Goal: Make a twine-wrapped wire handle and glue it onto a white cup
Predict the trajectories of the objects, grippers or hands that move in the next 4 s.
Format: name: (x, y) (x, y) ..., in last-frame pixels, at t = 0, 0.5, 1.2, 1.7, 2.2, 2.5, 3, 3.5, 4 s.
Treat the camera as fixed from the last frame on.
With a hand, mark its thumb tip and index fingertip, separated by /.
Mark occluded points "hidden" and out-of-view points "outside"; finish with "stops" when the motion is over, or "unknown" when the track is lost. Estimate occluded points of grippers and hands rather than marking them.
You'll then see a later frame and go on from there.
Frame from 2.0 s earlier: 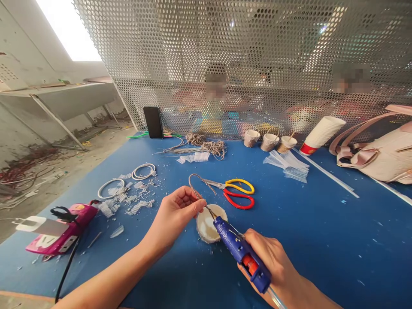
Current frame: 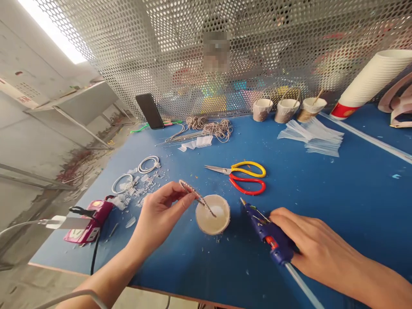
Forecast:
blue hot glue gun: (270, 235) (309, 172) (247, 182) (268, 171) (290, 167) (289, 167) (287, 170) stops
twine-wrapped wire handle: (195, 194) (198, 182) (204, 180) (200, 178) (202, 180) (202, 182) (205, 179) (208, 180) (223, 175)
white twine-wrapped cup: (213, 215) (213, 215) (213, 215) (213, 215) (213, 215) (213, 215) (213, 215) (219, 209) (220, 206)
left hand: (194, 195)/(193, 199) (197, 193)/(196, 195) (198, 194)/(200, 198) (197, 192)/(198, 194) (197, 195)/(200, 196) (197, 197)/(200, 199) (198, 195)/(201, 197) (199, 194)/(202, 195) (210, 186)/(214, 185)
right hand: (283, 232)/(272, 232) (303, 177)/(297, 177) (320, 211)/(325, 206) (276, 176)/(275, 164) (286, 176)/(290, 171) (287, 179)/(290, 171) (253, 227)/(263, 203) (230, 223)/(228, 182) (219, 218)/(224, 183)

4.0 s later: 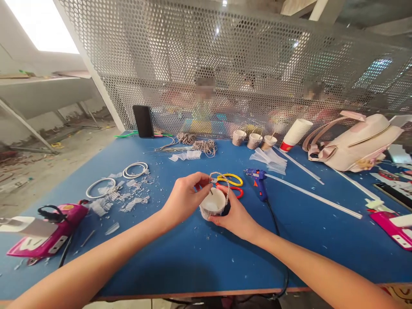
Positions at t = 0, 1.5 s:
twine-wrapped wire handle: (220, 177) (215, 190)

